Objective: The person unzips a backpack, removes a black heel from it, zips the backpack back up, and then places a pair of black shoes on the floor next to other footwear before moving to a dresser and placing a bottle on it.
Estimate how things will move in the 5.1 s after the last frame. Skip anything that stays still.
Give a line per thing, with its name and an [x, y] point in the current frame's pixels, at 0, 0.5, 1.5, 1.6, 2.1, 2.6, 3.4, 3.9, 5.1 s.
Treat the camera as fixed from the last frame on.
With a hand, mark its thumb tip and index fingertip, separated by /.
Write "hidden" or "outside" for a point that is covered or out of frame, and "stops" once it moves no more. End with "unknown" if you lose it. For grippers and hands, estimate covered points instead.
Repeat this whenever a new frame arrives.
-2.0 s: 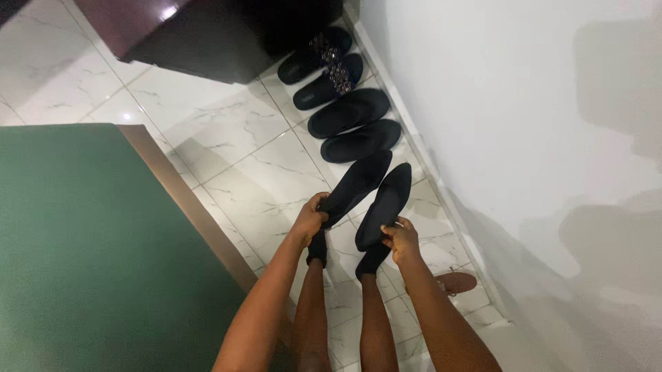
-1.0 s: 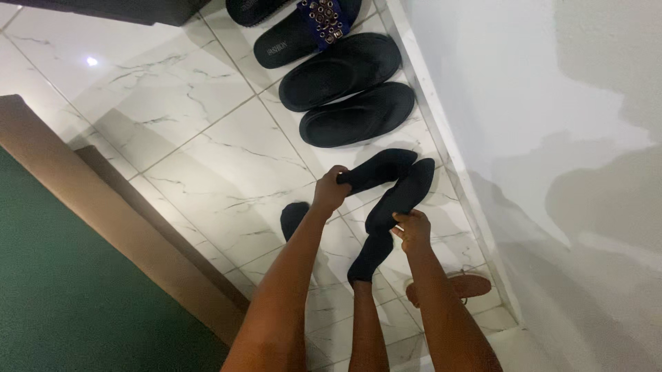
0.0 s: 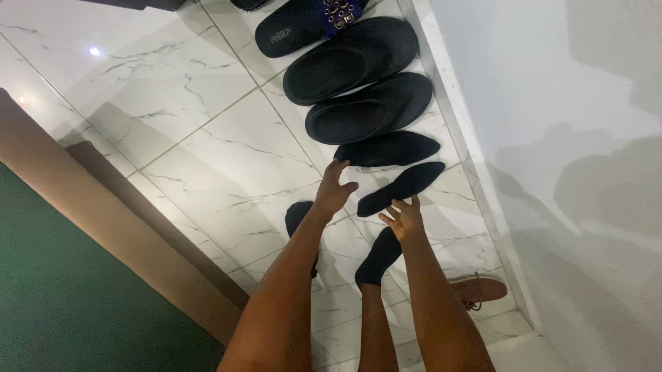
black pointed flat shoe: [401, 188] [396, 170] [386, 175] [386, 175] [386, 175] [386, 175] hidden hidden hidden
left hand: [356, 185]/[345, 162] [358, 192]/[349, 172] outside outside unknown
right hand: [397, 199]/[413, 198] [391, 181]/[404, 167] outside outside unknown

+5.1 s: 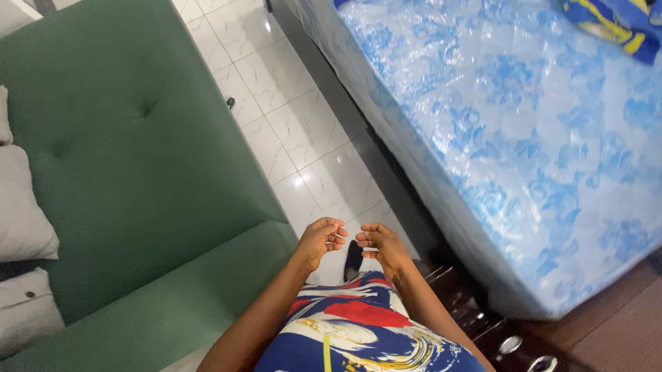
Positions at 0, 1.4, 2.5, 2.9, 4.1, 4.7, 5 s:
left hand: [335, 225]/[341, 225] [275, 80]/[281, 81] outside/[240, 1] outside [209, 38]/[215, 38] [228, 71]/[233, 74] [237, 84]/[239, 87]
right hand: [368, 233]/[363, 229] [298, 75]/[294, 79] outside outside [212, 25]/[213, 30] [238, 69]/[238, 70] [241, 81]/[242, 81]

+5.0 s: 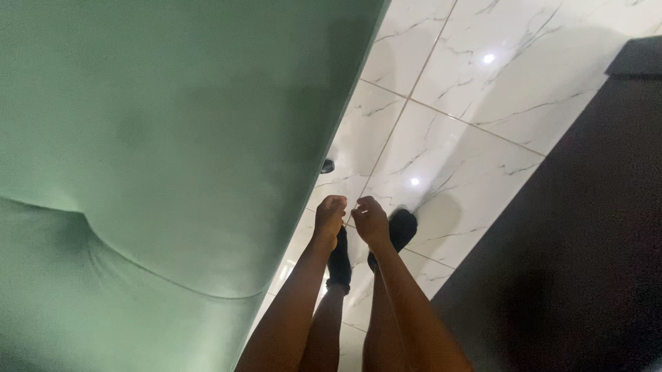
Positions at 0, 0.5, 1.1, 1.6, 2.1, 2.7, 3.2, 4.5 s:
small dark bottle: [327, 166] [327, 166] [375, 172] [478, 263] outside hidden hidden hidden
left hand: [346, 202]/[346, 201] [321, 186]/[319, 186] [333, 196]/[324, 195] [414, 257]/[401, 223] outside unknown
right hand: [355, 210]/[361, 202] [343, 199]/[333, 185] [370, 200]/[366, 187] [454, 297]/[461, 261] unknown

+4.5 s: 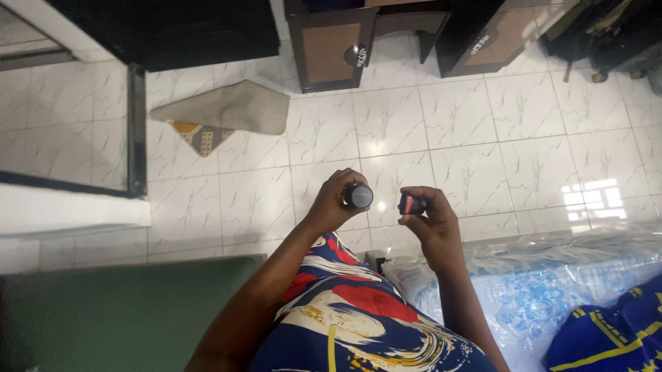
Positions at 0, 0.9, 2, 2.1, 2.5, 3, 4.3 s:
small dark bottle: [356, 195] [442, 59] outside outside outside outside outside
black bottle cap: [413, 205] [478, 80] [570, 35] [586, 11] outside outside outside
left hand: [369, 207]/[363, 187] [441, 56]/[455, 36] outside outside outside outside outside
right hand: [402, 219]/[409, 193] [481, 25]/[499, 16] outside outside outside outside outside

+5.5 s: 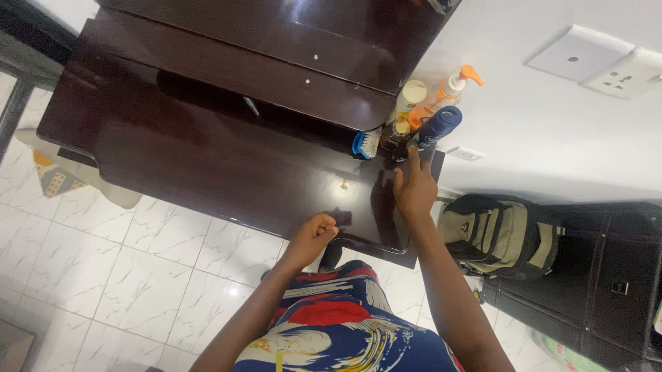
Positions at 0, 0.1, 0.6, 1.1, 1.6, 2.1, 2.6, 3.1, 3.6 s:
left hand: [336, 229]/[335, 225] [329, 232]/[328, 228] [243, 274]/[247, 266] [126, 356]/[134, 345] outside/[58, 368] outside outside outside outside
right hand: [397, 171]/[413, 143] [391, 179]/[405, 154] [295, 238]/[298, 213] [181, 300]/[167, 284] [78, 303]/[59, 290] outside outside outside outside

